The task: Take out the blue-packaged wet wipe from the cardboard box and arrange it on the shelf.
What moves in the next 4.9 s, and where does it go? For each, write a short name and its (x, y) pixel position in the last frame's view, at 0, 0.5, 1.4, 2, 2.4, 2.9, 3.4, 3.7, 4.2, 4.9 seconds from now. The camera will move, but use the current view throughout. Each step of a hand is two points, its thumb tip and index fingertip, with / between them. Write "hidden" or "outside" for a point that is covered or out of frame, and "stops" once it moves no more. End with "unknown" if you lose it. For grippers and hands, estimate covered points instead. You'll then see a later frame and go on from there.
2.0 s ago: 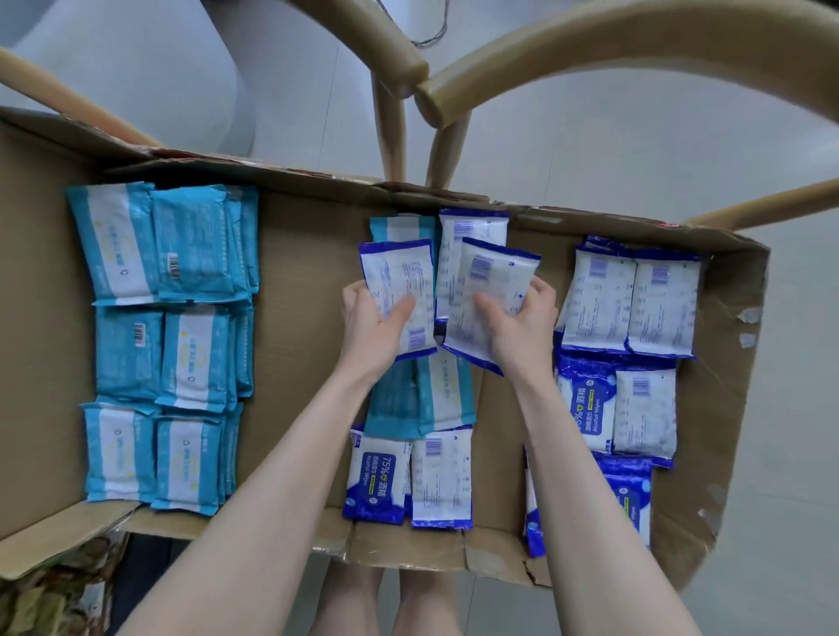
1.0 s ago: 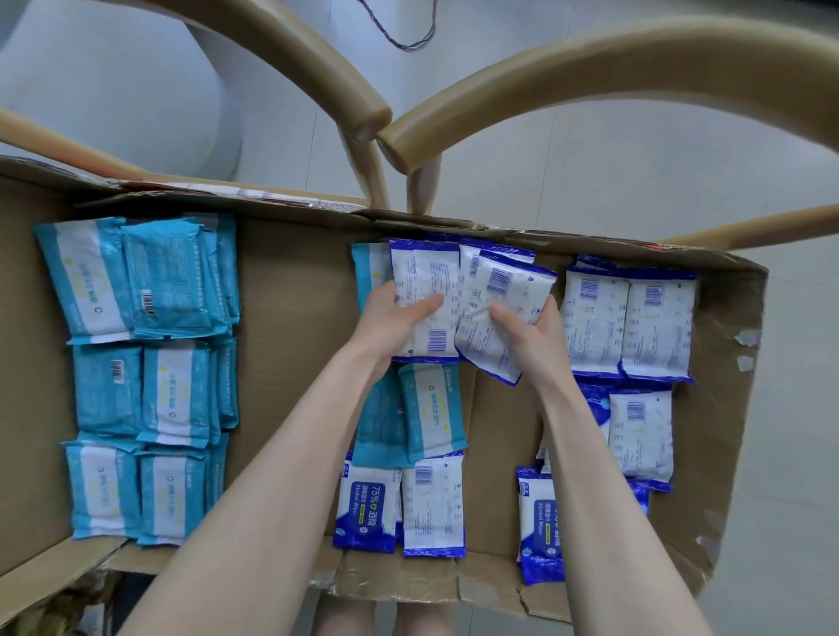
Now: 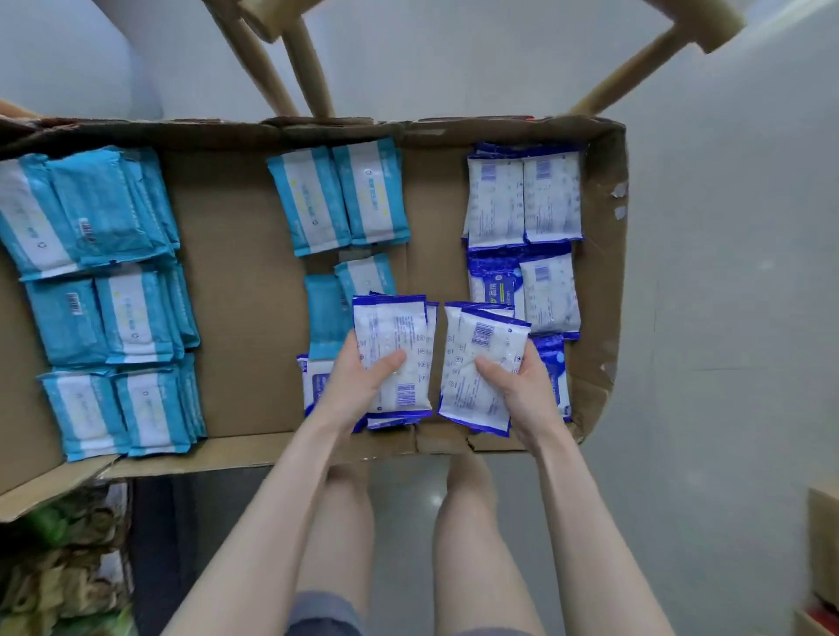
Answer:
white and navy wipe pack: (393, 354) (493, 392) (499, 386) stops
white and navy wipe pack: (484, 368) (563, 399) (552, 385) stops
bunch of white and navy wipe packs: (454, 344) (537, 379) hidden hidden hidden hidden hidden hidden hidden hidden
navy-label 75% alcohol wipe pack: (316, 383) (316, 383) (316, 383) (316, 383) (335, 395) (331, 395) (446, 293) (505, 220) (507, 200) (507, 202)
white and navy wipe pack: (388, 383) (388, 383) (388, 383) (388, 383) (388, 382) (394, 395) (514, 294) (561, 222) (560, 200) (566, 204)
left hand: (402, 348)/(390, 325) (496, 391)/(472, 374) (453, 396)/(440, 378) (321, 421)/(314, 405) (335, 381)/(305, 374) (334, 390)/(320, 381) (441, 268)/(429, 259) (507, 201)/(486, 195) (514, 192)/(468, 164) (421, 231)/(416, 219)
right hand: (475, 361)/(488, 336) (564, 395)/(576, 361) (534, 381)/(529, 362) (386, 404)/(389, 394) (372, 380)/(412, 355) (375, 388)/(390, 365) (514, 276)/(528, 258) (565, 204)/(585, 180) (562, 188)/(589, 149) (496, 208)/(493, 198)

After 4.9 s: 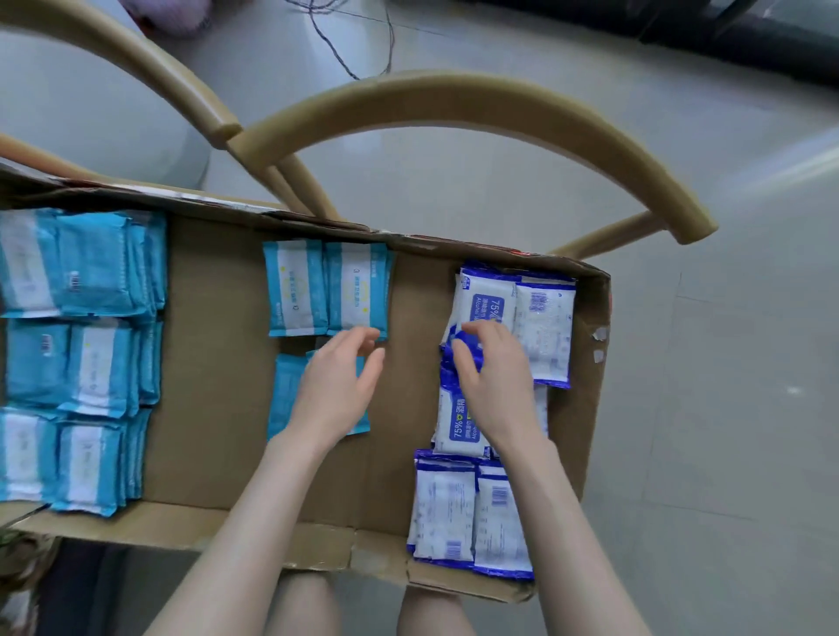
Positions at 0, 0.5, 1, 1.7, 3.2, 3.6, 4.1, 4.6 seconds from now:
teal wet wipe pack: (295, 287) (295, 287) (294, 286) (280, 303) (28, 367) (4, 373) stops
teal wet wipe pack: (357, 287) (357, 287) (359, 287) (363, 297) (71, 373) (63, 378) (70, 375) (70, 375)
left hand: (377, 346)/(379, 331) (266, 333)/(270, 323) (303, 283)/(277, 275) (284, 292)/(276, 281) (9, 368)/outside outside (106, 437)/(120, 418) (278, 429)/(272, 409)
right hand: (456, 337)/(459, 325) (334, 337)/(343, 327) (340, 290)/(389, 282) (344, 293)/(391, 281) (55, 371)/(125, 345) (57, 377)/(114, 349) (191, 445)/(212, 426) (330, 426)/(341, 413)

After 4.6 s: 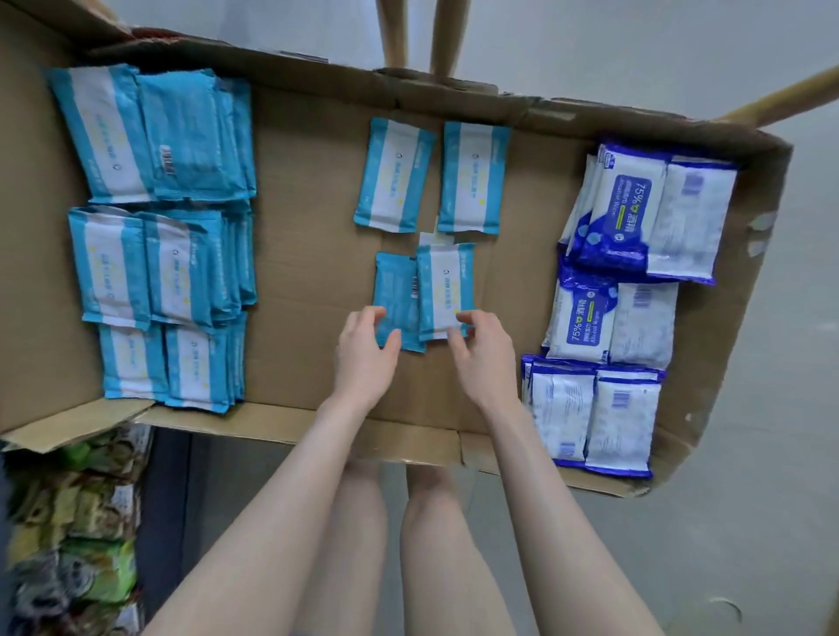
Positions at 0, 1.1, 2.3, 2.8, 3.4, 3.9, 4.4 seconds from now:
teal wet wipe pack: (397, 299) (409, 205) (87, 364) (84, 358) outside outside hidden
teal wet wipe pack: (446, 290) (469, 203) (145, 359) (148, 367) outside outside hidden
teal wet wipe pack: (395, 176) (390, 149) hidden hidden hidden hidden hidden
teal wet wipe pack: (473, 177) (478, 138) hidden hidden hidden hidden hidden
left hand: (395, 328)/(384, 309) (409, 181)/(370, 165) (78, 342)/(87, 338) (70, 349)/(72, 354) outside outside unknown
right hand: (452, 324)/(457, 314) (462, 188)/(501, 176) (142, 349)/(161, 345) (155, 356)/(172, 356) outside unknown

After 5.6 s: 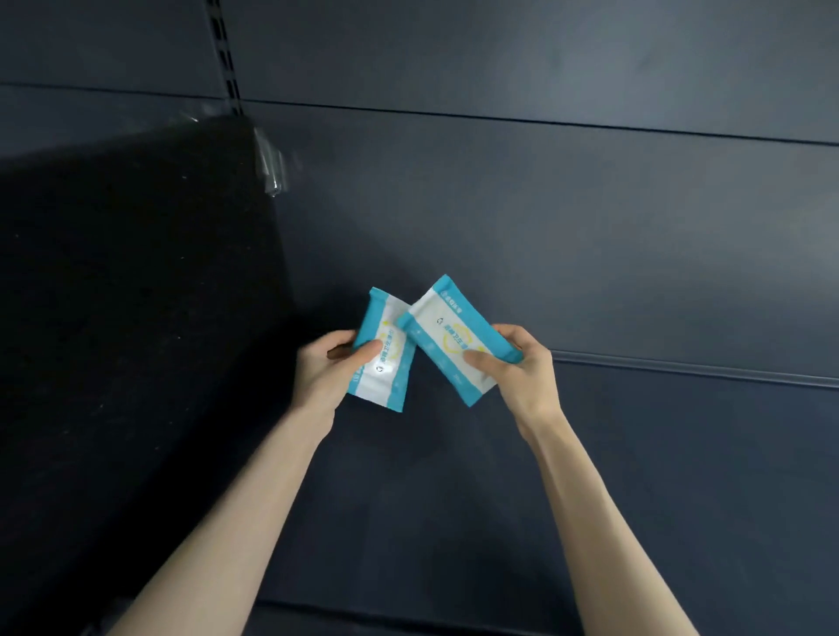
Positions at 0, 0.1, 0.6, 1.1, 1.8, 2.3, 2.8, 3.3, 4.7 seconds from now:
teal wet wipe pack: (384, 350) (383, 345) (369, 328) (389, 305) (393, 301) (398, 301) hidden hidden hidden
teal wet wipe pack: (458, 338) (456, 333) (422, 342) (388, 331) (391, 327) (397, 327) (389, 329) stops
left hand: (379, 346)/(369, 332) (373, 352)/(374, 322) (373, 319)/(381, 299) (379, 330)/(370, 296) (376, 324)/(364, 297) (379, 332)/(366, 301) (357, 318)/(348, 285) outside/(387, 628) outside
right hand: (465, 352)/(479, 335) (467, 345)/(478, 327) (435, 345)/(444, 323) (406, 343)/(424, 301) (415, 337)/(426, 299) (415, 338)/(430, 297) (427, 327)/(440, 308) outside unknown

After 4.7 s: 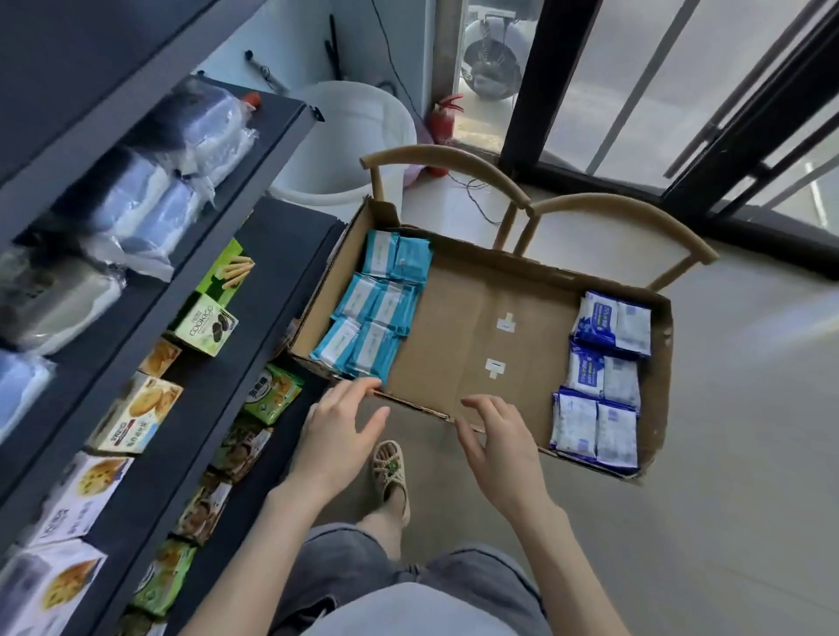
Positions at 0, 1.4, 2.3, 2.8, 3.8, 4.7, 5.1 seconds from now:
teal wet wipe pack: (358, 298) (361, 292) (340, 312) (122, 520) hidden hidden hidden
teal wet wipe pack: (391, 306) (390, 301) (388, 307) (189, 443) hidden outside outside
left hand: (384, 406)/(380, 380) (359, 297)/(344, 283) (341, 330)/(330, 310) (103, 522)/(111, 521) unknown
right hand: (458, 419)/(462, 404) (387, 301)/(409, 296) (386, 318)/(393, 299) (211, 449)/(210, 417) unknown

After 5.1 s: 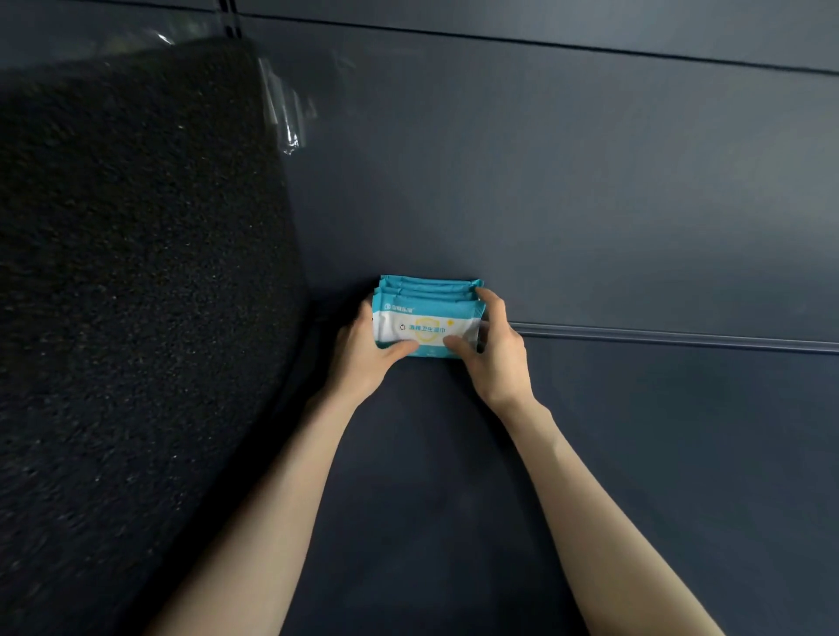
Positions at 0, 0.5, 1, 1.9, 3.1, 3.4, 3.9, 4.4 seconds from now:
left hand: (415, 342)/(385, 309) (416, 336)/(380, 293) (464, 352)/(453, 317) outside outside outside outside outside
right hand: (448, 336)/(473, 288) (446, 344)/(483, 278) (559, 367)/(575, 337) outside outside outside outside outside

